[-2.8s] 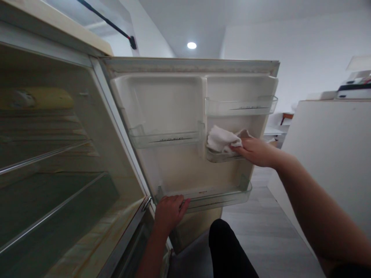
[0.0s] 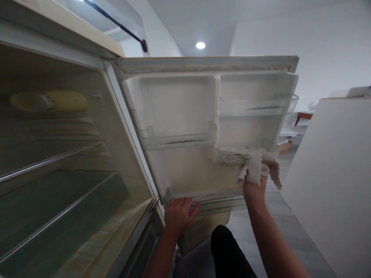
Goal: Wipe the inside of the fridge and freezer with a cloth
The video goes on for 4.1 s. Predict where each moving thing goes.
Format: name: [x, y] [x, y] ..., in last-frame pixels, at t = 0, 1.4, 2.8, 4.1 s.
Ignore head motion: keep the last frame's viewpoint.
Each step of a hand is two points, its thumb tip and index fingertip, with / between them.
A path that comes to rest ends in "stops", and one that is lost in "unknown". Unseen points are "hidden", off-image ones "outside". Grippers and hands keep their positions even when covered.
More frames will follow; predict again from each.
white cleaning cloth: [259, 165] [190, 158] [204, 176] [219, 184]
left hand: [197, 202]/[190, 206] [195, 211]/[190, 204] [197, 205]/[194, 201] [196, 209]/[191, 204]
right hand: [249, 165]/[246, 155] [184, 167]/[186, 153] [210, 178]/[195, 174] [227, 188]/[224, 183]

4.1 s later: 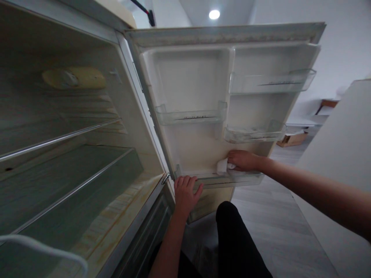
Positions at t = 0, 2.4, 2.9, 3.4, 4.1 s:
white cleaning cloth: [224, 165] hidden [190, 172] hidden hidden
left hand: [201, 184]/[197, 179] [195, 194]/[189, 177] [195, 193]/[187, 176] [189, 192]/[187, 176] [178, 190]/[173, 180]

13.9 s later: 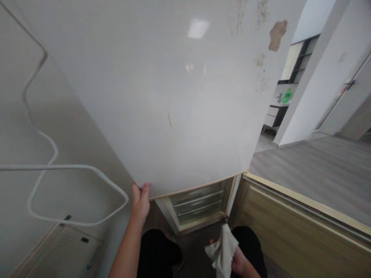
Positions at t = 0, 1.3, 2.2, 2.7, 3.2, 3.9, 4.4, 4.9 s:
white cleaning cloth: [223, 251] [261, 274] [236, 265] [234, 267] [211, 260] [198, 223] [194, 210] [199, 210]
white fridge door with clear shelves: [177, 93] [177, 110] stops
white plastic freezer drawer: [197, 195] [196, 196] [203, 211] [203, 213] [203, 213] [205, 211] stops
left hand: [147, 181]/[143, 175] [188, 196]/[189, 195] [207, 234]/[207, 233] outside/[235, 264] [198, 237]/[200, 233] [192, 232]/[187, 221] [191, 234]/[190, 231] [195, 251]/[192, 246]
right hand: [222, 232]/[215, 239] [261, 259]/[255, 261] [233, 243]/[226, 247] [231, 253]/[228, 253] [231, 235]/[231, 246] unknown

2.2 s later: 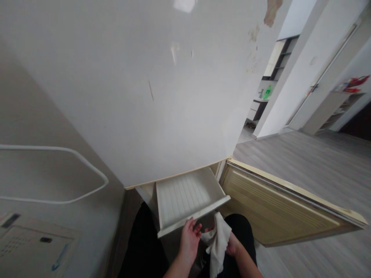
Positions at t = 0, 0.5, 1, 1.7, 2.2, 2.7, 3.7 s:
white cleaning cloth: [218, 242] [216, 244] [196, 240] [183, 210] [179, 199] [185, 198] [183, 200]
left hand: [193, 218]/[193, 218] [222, 270]/[217, 241] [183, 222]/[185, 218] [177, 218]/[172, 209] [176, 221]/[175, 218] [180, 235]/[177, 232] [180, 233]/[174, 230]
right hand: [216, 224]/[210, 228] [214, 232]/[211, 233] [215, 216]/[215, 225] unknown

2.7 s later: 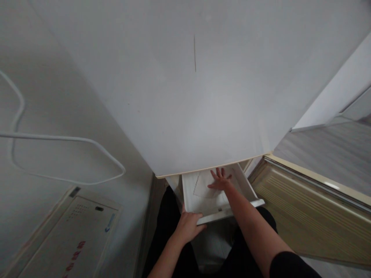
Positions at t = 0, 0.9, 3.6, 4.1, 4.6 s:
right hand: [209, 186]/[212, 171] [207, 195]/[209, 174] unknown

